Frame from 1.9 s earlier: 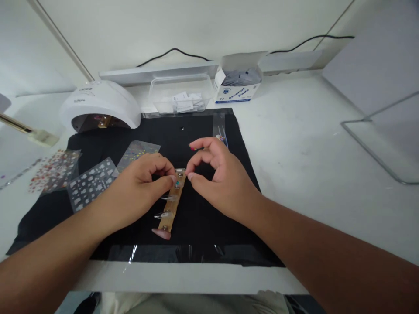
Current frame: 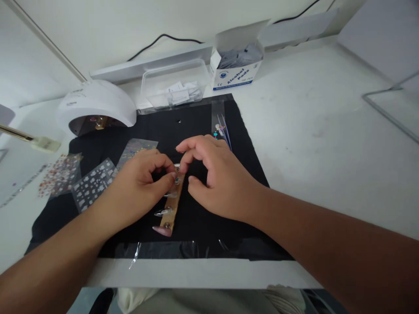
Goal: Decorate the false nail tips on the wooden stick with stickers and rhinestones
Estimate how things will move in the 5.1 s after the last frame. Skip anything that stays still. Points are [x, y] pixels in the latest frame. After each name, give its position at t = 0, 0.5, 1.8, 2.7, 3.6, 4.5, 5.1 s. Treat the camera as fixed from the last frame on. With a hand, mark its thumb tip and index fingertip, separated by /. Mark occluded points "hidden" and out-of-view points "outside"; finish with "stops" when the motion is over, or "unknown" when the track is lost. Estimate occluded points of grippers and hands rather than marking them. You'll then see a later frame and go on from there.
right hand: [195, 175]/[177, 155] [200, 174]/[179, 154] [201, 181]/[172, 168] [206, 179]/[179, 165] [206, 182]/[178, 164] stops

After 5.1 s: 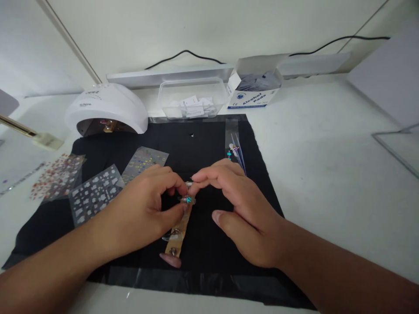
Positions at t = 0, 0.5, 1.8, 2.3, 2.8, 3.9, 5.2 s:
right hand: [220, 210]/[195, 187] [218, 212]/[191, 185] [217, 210]/[192, 190] [212, 218]/[188, 195] [212, 219]/[191, 195] [218, 233]/[193, 209] [227, 238]/[190, 195]

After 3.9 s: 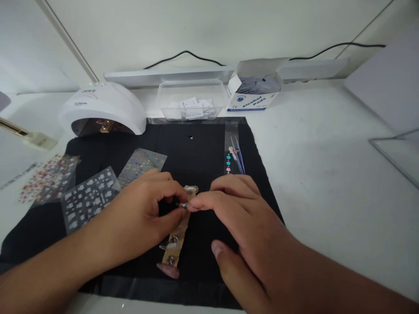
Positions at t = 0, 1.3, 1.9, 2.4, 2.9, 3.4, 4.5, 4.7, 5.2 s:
left hand: [182, 205]/[189, 215] [180, 205]/[183, 217] [181, 204]/[184, 211] [180, 204]/[184, 215] [179, 204]/[185, 205] [180, 203]/[188, 215] [178, 203]/[182, 213] [176, 196]/[181, 206] [180, 198]/[180, 212]
right hand: [218, 242]/[192, 217] [228, 248]/[189, 202] [225, 248]/[186, 200] [224, 247]/[187, 199] [222, 245]/[185, 197] [222, 250]/[184, 200] stops

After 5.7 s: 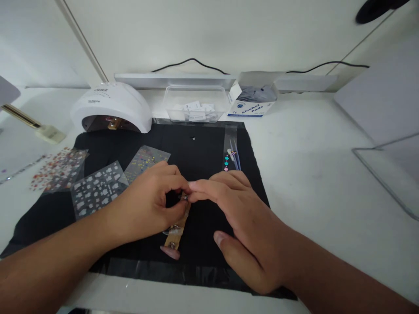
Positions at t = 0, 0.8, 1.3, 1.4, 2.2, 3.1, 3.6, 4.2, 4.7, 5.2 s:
pink flower rhinestone sticker: hidden [199, 195] [190, 197] [190, 198] [193, 207] [200, 223] stops
left hand: [181, 197]/[187, 205] [180, 193]/[189, 185] [182, 194]/[182, 196] [182, 194]/[181, 197] [188, 206]/[180, 218] [181, 211]/[186, 214] [187, 218]/[198, 225] [190, 216]/[197, 222] [188, 218]/[192, 228] [192, 220]/[191, 231]
right hand: [221, 232]/[190, 189] [263, 224]/[199, 195] [255, 229]/[189, 197] [253, 229]/[190, 198] [212, 234]/[193, 183] [202, 222]/[206, 225] [198, 220]/[205, 222] [200, 219]/[203, 224] [200, 218]/[202, 223] [198, 220]/[200, 223]

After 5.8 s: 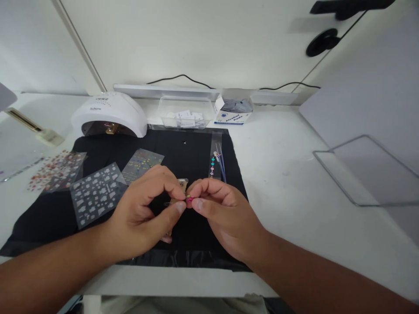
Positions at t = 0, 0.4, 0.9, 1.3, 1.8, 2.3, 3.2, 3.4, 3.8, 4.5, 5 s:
pink flower rhinestone sticker: [189, 201] [189, 202] [189, 202] [188, 202] [189, 204] [183, 196] [193, 200] [192, 198] [187, 206] [163, 182] [161, 192]
right hand: [185, 201]/[193, 200] [185, 201]/[193, 200] [184, 204]/[190, 201] [187, 202]/[190, 203] [195, 210]/[188, 203] [199, 215]/[184, 190] [195, 200]/[197, 206] [196, 198]/[197, 205] [196, 209]/[191, 210] [210, 198]/[206, 192] [208, 211]/[202, 203]

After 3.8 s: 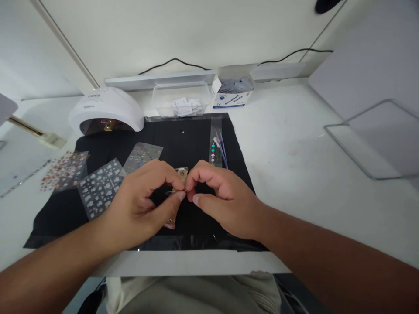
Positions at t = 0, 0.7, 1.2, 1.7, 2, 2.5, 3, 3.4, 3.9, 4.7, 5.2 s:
pink flower rhinestone sticker: [186, 192] [160, 170] [160, 181] [164, 193] [164, 199] [166, 206] [169, 206] stops
left hand: [178, 189]/[184, 194] [160, 170]/[163, 164] [158, 179]/[161, 181] [165, 190]/[168, 195] [162, 196]/[165, 202] [169, 203]/[165, 213] [169, 204]/[168, 212] [168, 204]/[165, 216] [169, 203]/[166, 214] [169, 202]/[167, 215] [166, 202]/[165, 215]
right hand: [196, 195]/[190, 196] [209, 183]/[203, 176] [208, 196]/[199, 188] [178, 202]/[181, 200] [173, 204]/[179, 202] [173, 206]/[182, 206] [172, 203]/[184, 209] stops

